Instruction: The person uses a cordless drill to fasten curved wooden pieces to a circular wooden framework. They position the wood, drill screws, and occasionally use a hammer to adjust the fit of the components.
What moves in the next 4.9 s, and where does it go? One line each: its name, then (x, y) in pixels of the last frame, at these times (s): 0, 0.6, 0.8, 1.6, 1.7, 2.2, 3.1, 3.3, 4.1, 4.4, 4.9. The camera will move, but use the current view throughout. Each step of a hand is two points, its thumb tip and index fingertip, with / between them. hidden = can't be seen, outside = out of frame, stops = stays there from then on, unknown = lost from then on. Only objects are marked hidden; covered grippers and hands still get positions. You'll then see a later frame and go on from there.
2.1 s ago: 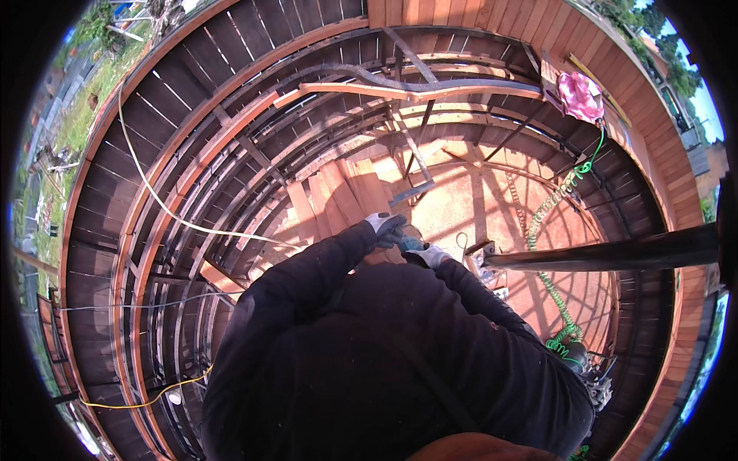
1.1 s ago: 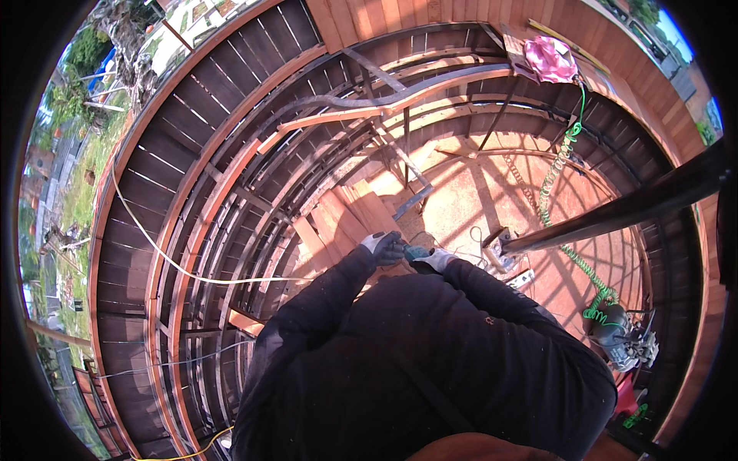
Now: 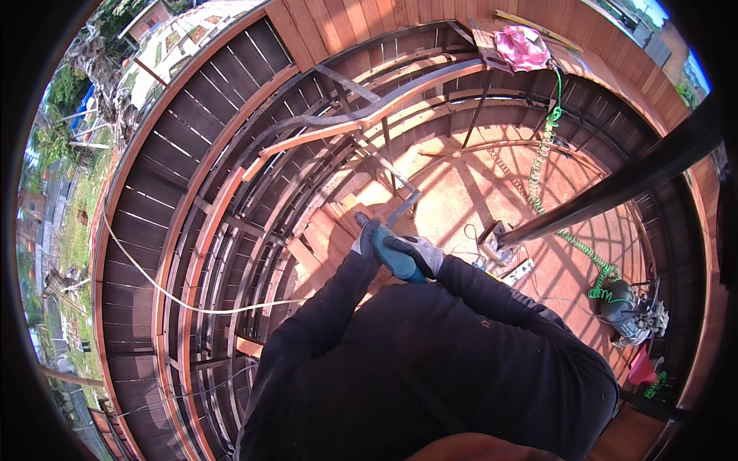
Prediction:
teal power drill: (392, 252) (394, 253) (394, 255) (397, 252) (398, 251) (396, 253) (404, 238) (416, 227) (433, 160) (430, 156) (438, 154)
left hand: (375, 220)/(385, 223) (373, 220)/(385, 228) (374, 223)/(385, 230) (374, 223)/(388, 230) (375, 222)/(390, 228) (374, 224)/(388, 231) (384, 206)/(393, 214) (393, 196)/(400, 205) (340, 135)/(351, 145) (360, 139)/(367, 144) (357, 147)/(362, 149)
right hand: (394, 258)/(383, 238) (399, 274)/(387, 239) (399, 271)/(387, 241) (400, 259)/(393, 241) (399, 259)/(393, 242) (401, 271)/(392, 242) (417, 267)/(415, 231) (421, 256)/(427, 224) (448, 186)/(443, 175) (446, 178)/(441, 170) (451, 180)/(444, 171)

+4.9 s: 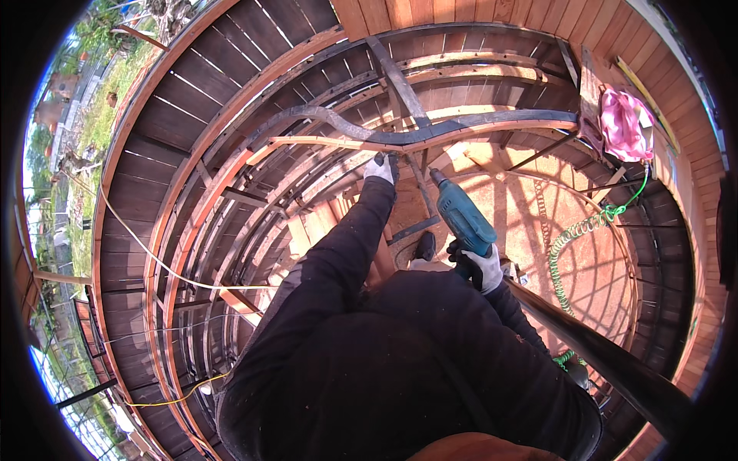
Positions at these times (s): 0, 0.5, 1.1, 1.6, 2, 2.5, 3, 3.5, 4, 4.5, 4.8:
teal power drill: (464, 217) (419, 229) (396, 229) (408, 247) (403, 244) (402, 237) (393, 230) stops
left hand: (382, 153)/(388, 157) (403, 182)/(418, 194) (393, 182)/(400, 190) (318, 119)/(324, 120) (313, 125)/(319, 126) (328, 138)/(340, 143) (399, 195)/(405, 198) (399, 195)/(404, 196) (395, 195)/(401, 195) (396, 195)/(399, 197) (400, 183)/(403, 191)
right hand: (462, 255)/(461, 237) (417, 267)/(441, 226) (389, 262)/(416, 230) (403, 276)/(428, 249) (400, 277)/(425, 244) (397, 274)/(424, 240) (391, 266)/(407, 236) stops

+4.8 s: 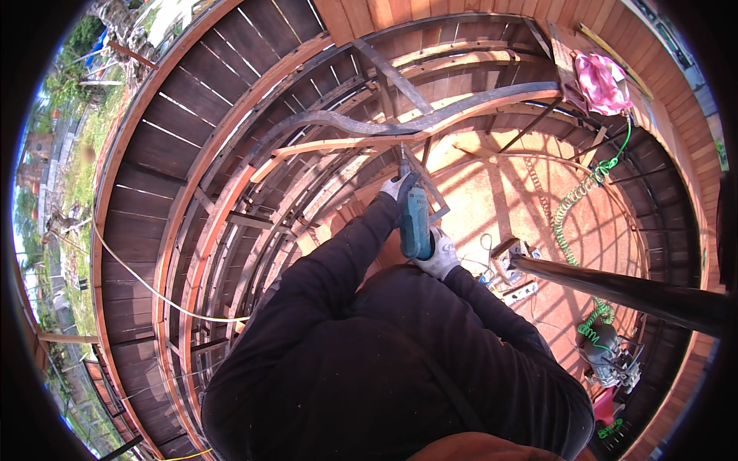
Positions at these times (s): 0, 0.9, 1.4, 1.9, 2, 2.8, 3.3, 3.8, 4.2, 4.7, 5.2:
left hand: (414, 173)/(417, 181) (415, 167)/(415, 171) (418, 166)/(416, 174) (415, 165)/(415, 168) (416, 169)/(415, 173) (416, 188)/(416, 191) (418, 182)/(419, 189) (414, 186)/(415, 190) stops
right hand: (413, 257)/(425, 229) (407, 254)/(426, 219) (405, 254)/(420, 229) (408, 251)/(421, 233) (408, 252)/(421, 235) (410, 256)/(423, 233) (412, 255)/(428, 228) (399, 258)/(418, 223) (392, 256)/(400, 231) (397, 249)/(406, 220) (398, 247)/(406, 221)

